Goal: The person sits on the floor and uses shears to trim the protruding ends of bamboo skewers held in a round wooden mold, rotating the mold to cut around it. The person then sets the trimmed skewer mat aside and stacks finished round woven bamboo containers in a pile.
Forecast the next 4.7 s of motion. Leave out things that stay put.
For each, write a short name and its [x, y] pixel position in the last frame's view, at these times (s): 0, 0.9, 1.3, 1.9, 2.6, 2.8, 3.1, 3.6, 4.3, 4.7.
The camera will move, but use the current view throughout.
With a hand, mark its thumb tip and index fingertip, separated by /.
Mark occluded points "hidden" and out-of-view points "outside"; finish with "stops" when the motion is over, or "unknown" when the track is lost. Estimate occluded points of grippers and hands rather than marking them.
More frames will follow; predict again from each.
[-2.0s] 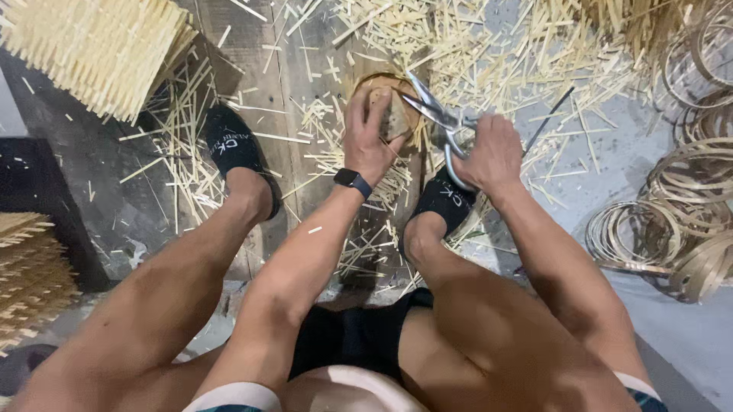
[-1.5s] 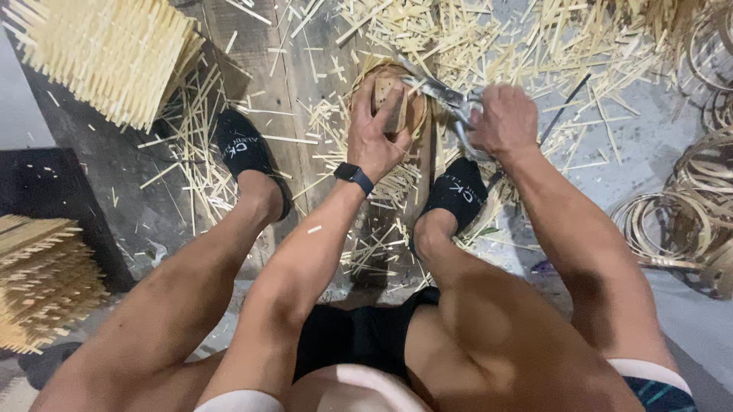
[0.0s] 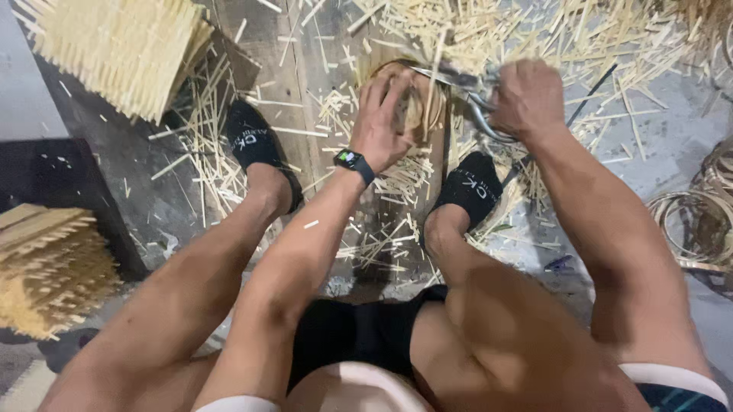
large metal shears: [472, 88] [478, 92] [489, 78] [540, 62] stops
round wooden mold with block handle: [403, 101] [398, 100] [405, 99] [409, 116] [410, 100] [408, 102] [404, 98] [415, 101] [427, 102] [401, 94]
round woven bamboo tray with rim: [401, 98] [397, 100] [403, 100] [408, 111] [408, 106] [408, 106] [403, 103] [398, 82] hidden hidden
left hand: [408, 128]/[408, 69] [404, 124]/[408, 78] [420, 129]/[427, 91] [413, 79]/[415, 68] [376, 100]/[392, 100] [376, 112]/[392, 113] [372, 100]/[380, 103] [383, 66]/[385, 83] [383, 50]/[383, 62] [310, 52]/[276, 17]
right hand: [502, 90]/[514, 93] [496, 109]/[517, 95] [499, 101]/[519, 98] [442, 106]/[446, 109] [435, 126]/[438, 135] [433, 123]/[441, 131] [439, 115]/[454, 107] [418, 113]/[422, 108] [451, 109]/[433, 106] [430, 101]/[426, 95]

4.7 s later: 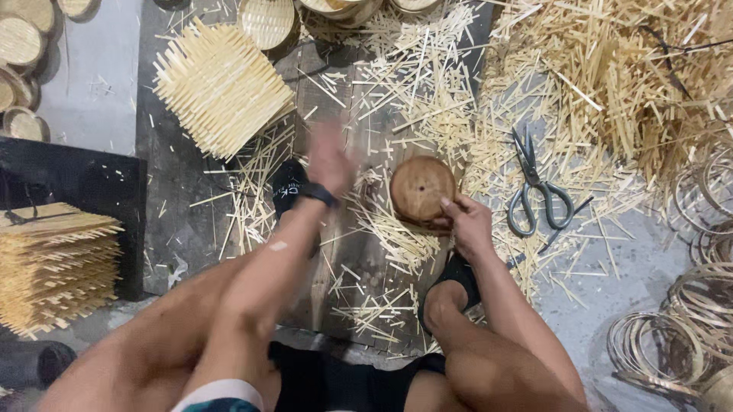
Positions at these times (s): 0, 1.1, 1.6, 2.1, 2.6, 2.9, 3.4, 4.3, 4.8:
woven bamboo mat: [221, 88] [335, 90] [420, 190] stops
thin bamboo ring: hidden hidden hidden hidden hidden hidden hidden [609, 295] [545, 229]
small bunch of bamboo rings: hidden hidden hidden hidden [645, 247] [579, 291] [582, 290] [587, 287] [587, 287]
left hand: [358, 146]/[340, 118] [332, 136]/[336, 136] [386, 188]/[377, 178] [361, 189]/[347, 172] [315, 179]/[301, 164] [323, 178]/[311, 161] [310, 174]/[300, 160] [567, 306]/[569, 294] [542, 285]/[540, 274]
right hand: [445, 201]/[441, 196] [488, 190]/[465, 188] [444, 203]/[455, 209] [591, 208]/[622, 200] [610, 261]/[614, 255] [552, 305]/[560, 298] [555, 291]/[557, 285] [626, 300]/[616, 295] [557, 257]/[572, 244]

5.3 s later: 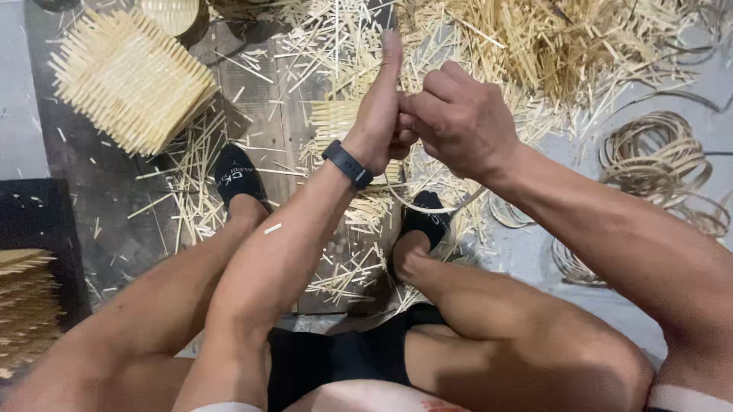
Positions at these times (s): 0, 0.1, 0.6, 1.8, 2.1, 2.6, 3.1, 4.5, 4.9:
woven bamboo mat: [349, 137] [349, 137] [349, 137] [349, 137] [349, 137] [349, 137] [365, 144] stops
thin bamboo ring: [433, 172] [431, 162] [370, 111] [359, 147] [361, 147] [363, 151] [363, 153] [362, 150] [358, 148]
left hand: [380, 44]/[388, 112] [359, 42]/[379, 105] [326, 59]/[330, 79] [325, 138]/[320, 137] [329, 140]/[323, 137] [336, 131]/[333, 123] [367, 117]/[366, 113] [369, 128]/[367, 111] [354, 187]/[353, 176]
right hand: [408, 118]/[410, 106] [390, 103]/[397, 98] [405, 55]/[394, 82] [389, 136]/[395, 132] [389, 136]/[395, 134] [395, 138]/[400, 137] [361, 181]/[360, 196] [495, 109]/[507, 109] [464, 164]/[481, 148]

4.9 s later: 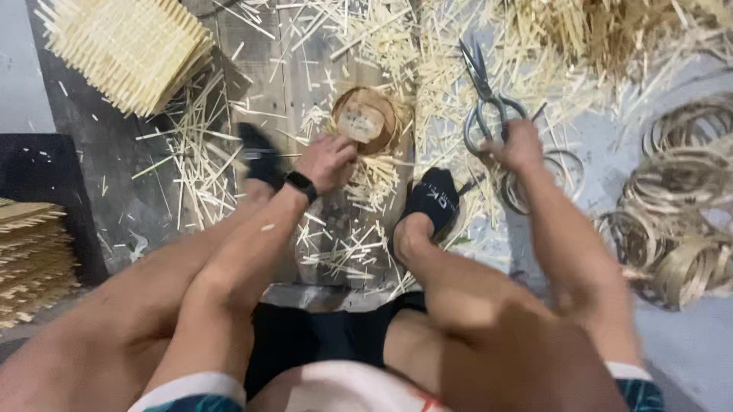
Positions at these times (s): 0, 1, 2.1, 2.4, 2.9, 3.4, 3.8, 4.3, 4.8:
large metal shears: [486, 97] [432, 119] [432, 110] [435, 107] [438, 115] [438, 116] [450, 102] [448, 107] [482, 88]
round wooden mold with block handle: [364, 120] [377, 118] [380, 121] [379, 117] [376, 118] [374, 119] [374, 118] [375, 120] [383, 138]
woven bamboo mat: [366, 119] [373, 114] [374, 115] [377, 107] [373, 112] [372, 117] [371, 116] [374, 119] [383, 131]
thin bamboo ring: [365, 120] [374, 118] [378, 122] [378, 118] [373, 116] [371, 118] [372, 118] [373, 121] [383, 132]
left hand: [359, 163]/[358, 152] [385, 141]/[371, 100] [373, 138]/[377, 103] [390, 141]/[376, 98] [383, 143]/[381, 94] [373, 143]/[377, 101] [366, 146]/[387, 110] [364, 150]/[388, 132] [383, 106]/[383, 96]
right hand: [484, 143]/[506, 126] [446, 135]/[469, 127] [452, 132]/[473, 123] [451, 125]/[471, 114] [459, 130]/[472, 126] [455, 132]/[470, 120] [450, 132]/[480, 127] [459, 131]/[476, 129] [433, 131]/[443, 113]

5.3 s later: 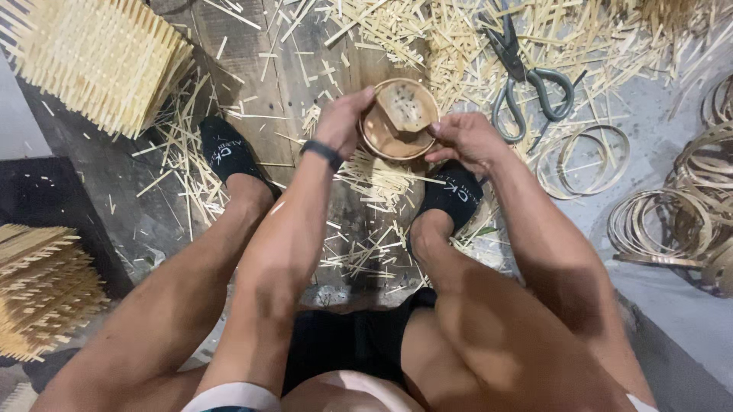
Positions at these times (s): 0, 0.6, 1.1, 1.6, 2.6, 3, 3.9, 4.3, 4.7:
round wooden mold with block handle: [401, 116] [399, 114] [415, 135] [399, 97] [422, 104] [377, 97] [376, 96] hidden hidden
woven bamboo mat: [400, 119] [397, 115] [409, 111] [391, 71] hidden hidden hidden hidden hidden
woven bamboo mat: [94, 63] [94, 63] [94, 63] [94, 63] [94, 63] [94, 63] outside [377, 98] [370, 108]
thin bamboo ring: [400, 119] [397, 115] [411, 113] [394, 74] hidden hidden hidden hidden hidden
left hand: [373, 96]/[380, 98] [373, 124]/[371, 108] [409, 127]/[407, 92] [389, 77]/[385, 57] [354, 57]/[352, 64] [321, 71]/[310, 47] [189, 50]/[191, 40] [354, 120]/[338, 96] [333, 118]/[328, 108]
right hand: [434, 123]/[431, 128] [438, 117]/[444, 118] [405, 139]/[419, 128] [383, 109]/[408, 96] [447, 104]/[432, 92] [403, 102]/[403, 102] [445, 81]/[431, 81] [413, 103]/[422, 102] [422, 114]/[434, 100]

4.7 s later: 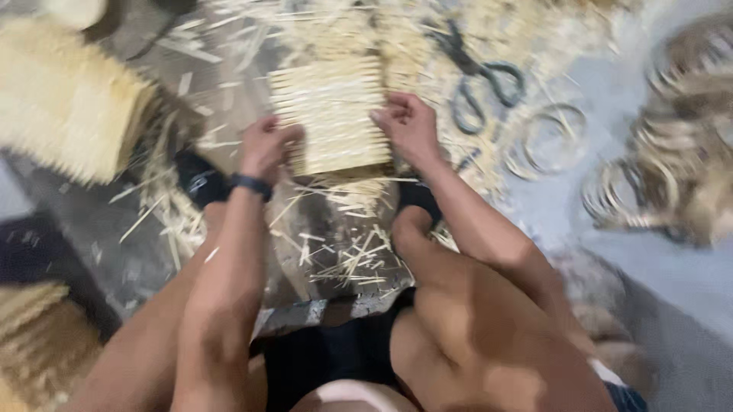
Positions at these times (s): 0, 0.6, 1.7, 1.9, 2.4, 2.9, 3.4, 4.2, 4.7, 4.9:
woven bamboo mat: [330, 117] [328, 113] [328, 113] [328, 113] [328, 113] [328, 113] [328, 113] [328, 113] [341, 110] [344, 105]
thin bamboo ring: hidden [558, 128] [298, 81] [305, 91] [314, 99] [339, 108] [338, 106] [344, 110] stops
left hand: [299, 132]/[294, 124] [238, 110]/[213, 96] [186, 46]/[262, 47] [203, 44]/[238, 62] [245, 65]/[257, 78] [300, 113]/[293, 107] [305, 114]/[293, 109] [309, 118]/[297, 114] [336, 70]/[334, 66] [335, 72]/[334, 71]
right hand: [382, 115]/[392, 100] [531, 146]/[538, 138] [325, 26]/[322, 28] [364, 24]/[343, 58] [363, 78]/[368, 68] [374, 96]/[379, 86] [374, 89]/[378, 83] [377, 90]/[382, 85] [348, 148]/[353, 170] [349, 150]/[353, 170]

